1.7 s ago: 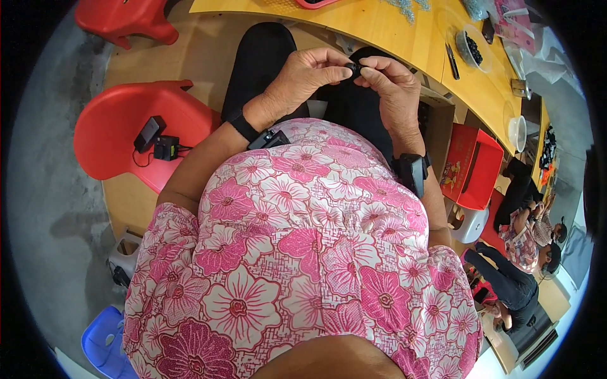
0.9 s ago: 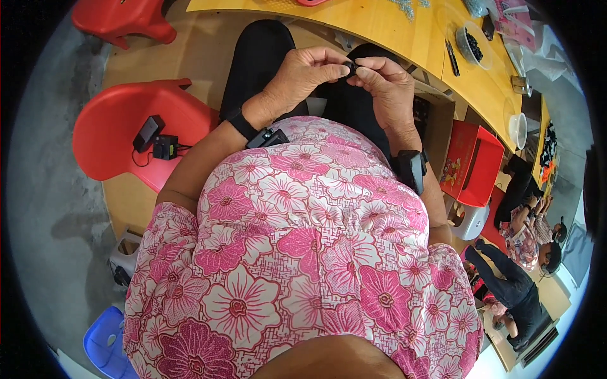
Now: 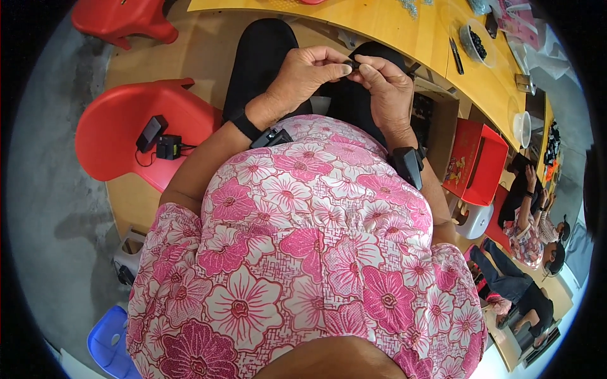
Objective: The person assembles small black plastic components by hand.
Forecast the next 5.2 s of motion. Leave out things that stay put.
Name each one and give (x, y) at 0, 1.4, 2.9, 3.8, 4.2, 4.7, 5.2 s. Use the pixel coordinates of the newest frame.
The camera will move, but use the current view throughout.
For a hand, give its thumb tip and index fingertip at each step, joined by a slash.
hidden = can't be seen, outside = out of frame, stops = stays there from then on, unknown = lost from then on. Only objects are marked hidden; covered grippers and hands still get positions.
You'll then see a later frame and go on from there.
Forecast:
left hand: (344, 69)/(348, 67) (340, 63)/(343, 59) (341, 69)/(345, 62) (343, 66)/(347, 57) stops
right hand: (363, 67)/(359, 59) (357, 60)/(352, 55) (360, 64)/(355, 62) (364, 61)/(348, 67) (365, 59)/(350, 68) (363, 61)/(348, 68) (358, 61)/(343, 65)

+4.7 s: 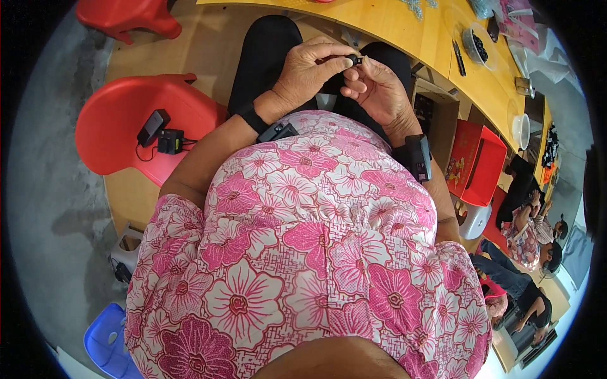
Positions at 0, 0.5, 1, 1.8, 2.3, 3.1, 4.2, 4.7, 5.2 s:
right hand: (370, 59)/(355, 66) (365, 59)/(350, 63) (354, 66)/(347, 59) (361, 57)/(349, 64) (369, 58)/(357, 70) (358, 59)/(353, 55) (360, 62)/(357, 55) (362, 61)/(358, 54) (366, 57)/(359, 55)

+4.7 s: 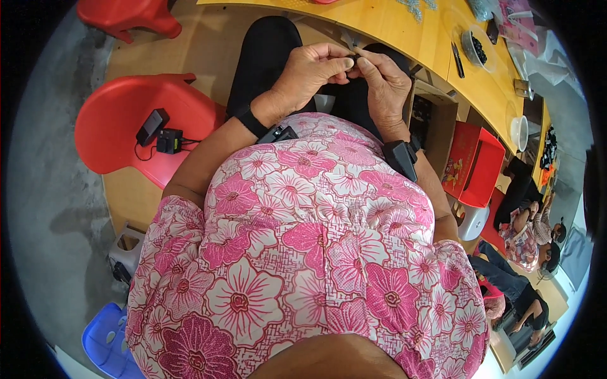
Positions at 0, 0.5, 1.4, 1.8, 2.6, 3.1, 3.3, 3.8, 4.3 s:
small black plastic assembly: (354, 60) (351, 59) (348, 60) (349, 60) (348, 59) (346, 62) (346, 60) (404, 53) hidden
left hand: (347, 63)/(351, 60) (345, 62)/(347, 58) (345, 64)/(347, 58) (345, 64)/(346, 56) (357, 68)/(360, 53) (353, 65)/(358, 56) (352, 64)/(356, 56) (325, 66)/(334, 64) (317, 65)/(328, 60)
right hand: (361, 62)/(357, 55) (365, 58)/(358, 56) (365, 56)/(352, 61) (364, 56)/(349, 67) (352, 62)/(346, 61) (350, 63)/(342, 63) (349, 62)/(339, 61) (419, 50)/(398, 55) (493, 56)/(493, 58)

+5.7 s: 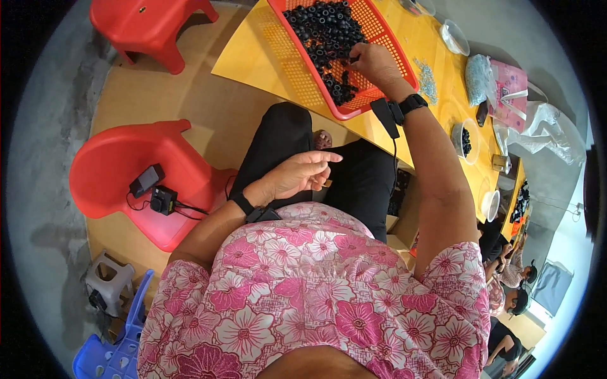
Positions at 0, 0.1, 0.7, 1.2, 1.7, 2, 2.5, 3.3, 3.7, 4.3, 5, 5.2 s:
black plastic ring: hidden (357, 60) (370, 155) (369, 169) (363, 165) (355, 160) (343, 154) (334, 160) (335, 161) (351, 157) (352, 177) (353, 181)
tiny metal spring: hidden hidden hidden hidden hidden hidden hidden hidden (400, 121) (397, 127) (359, 174) (359, 178)
left hand: (326, 164)/(339, 161) (326, 164)/(338, 161) (353, 157)/(357, 154) (360, 169)/(364, 164) (356, 161)/(361, 163) (343, 162)/(350, 163) (341, 154)/(343, 155) (330, 162)/(333, 160) (331, 161)/(334, 158) (346, 159)/(351, 155) (348, 182)/(351, 170) (348, 186)/(351, 174)
right hand: (355, 63)/(354, 56) (356, 66)/(357, 58) (380, 160)/(369, 148) (369, 175)/(371, 162) (360, 171)/(366, 160) (353, 170)/(355, 165) (375, 143)/(375, 139) (411, 129)/(414, 124) (402, 125)/(406, 120) (398, 130)/(400, 129) (365, 175)/(362, 174) (364, 180)/(362, 178)

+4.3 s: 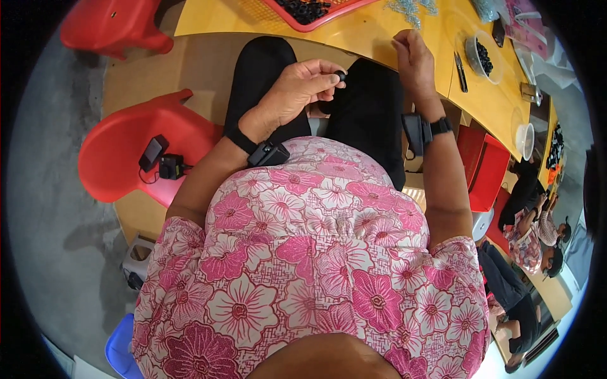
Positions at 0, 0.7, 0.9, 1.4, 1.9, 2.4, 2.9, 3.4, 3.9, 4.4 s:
black plastic ring: (340, 76) (340, 95) (341, 100) (341, 99) (341, 96) (328, 87) (321, 83) (320, 84) (314, 80) (353, 106)
small black plastic insert: hidden hidden hidden hidden hidden hidden hidden hidden (369, 31) (370, 113)
tiny metal spring: (394, 40) (346, 90) (347, 95) hidden hidden hidden hidden hidden hidden hidden
left hand: (333, 79)/(341, 75) (336, 102)/(338, 88) (336, 106)/(338, 92) (338, 105)/(340, 91) (339, 102)/(342, 90) (327, 93)/(328, 82) (320, 90)/(319, 82) (320, 90)/(320, 83) (313, 86)/(316, 75) (349, 112)/(352, 99)
right hand: (396, 43)/(398, 42) (353, 90)/(350, 89) (353, 96)/(351, 94) (351, 95)/(351, 94) (362, 86)/(351, 94) (334, 81)/(330, 89) outside (333, 3)/outside (376, 25)/(359, 21) (381, 111)/(374, 98)

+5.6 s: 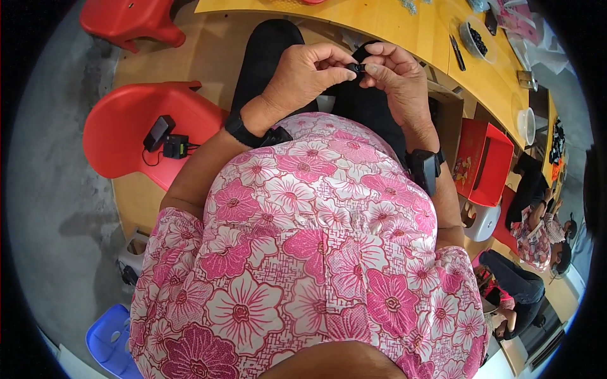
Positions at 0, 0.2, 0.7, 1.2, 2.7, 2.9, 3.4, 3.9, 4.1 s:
right hand: (371, 66)/(367, 50) (370, 65)/(367, 48) (369, 65)/(365, 48) (367, 66)/(364, 49) (361, 67)/(358, 61) stops

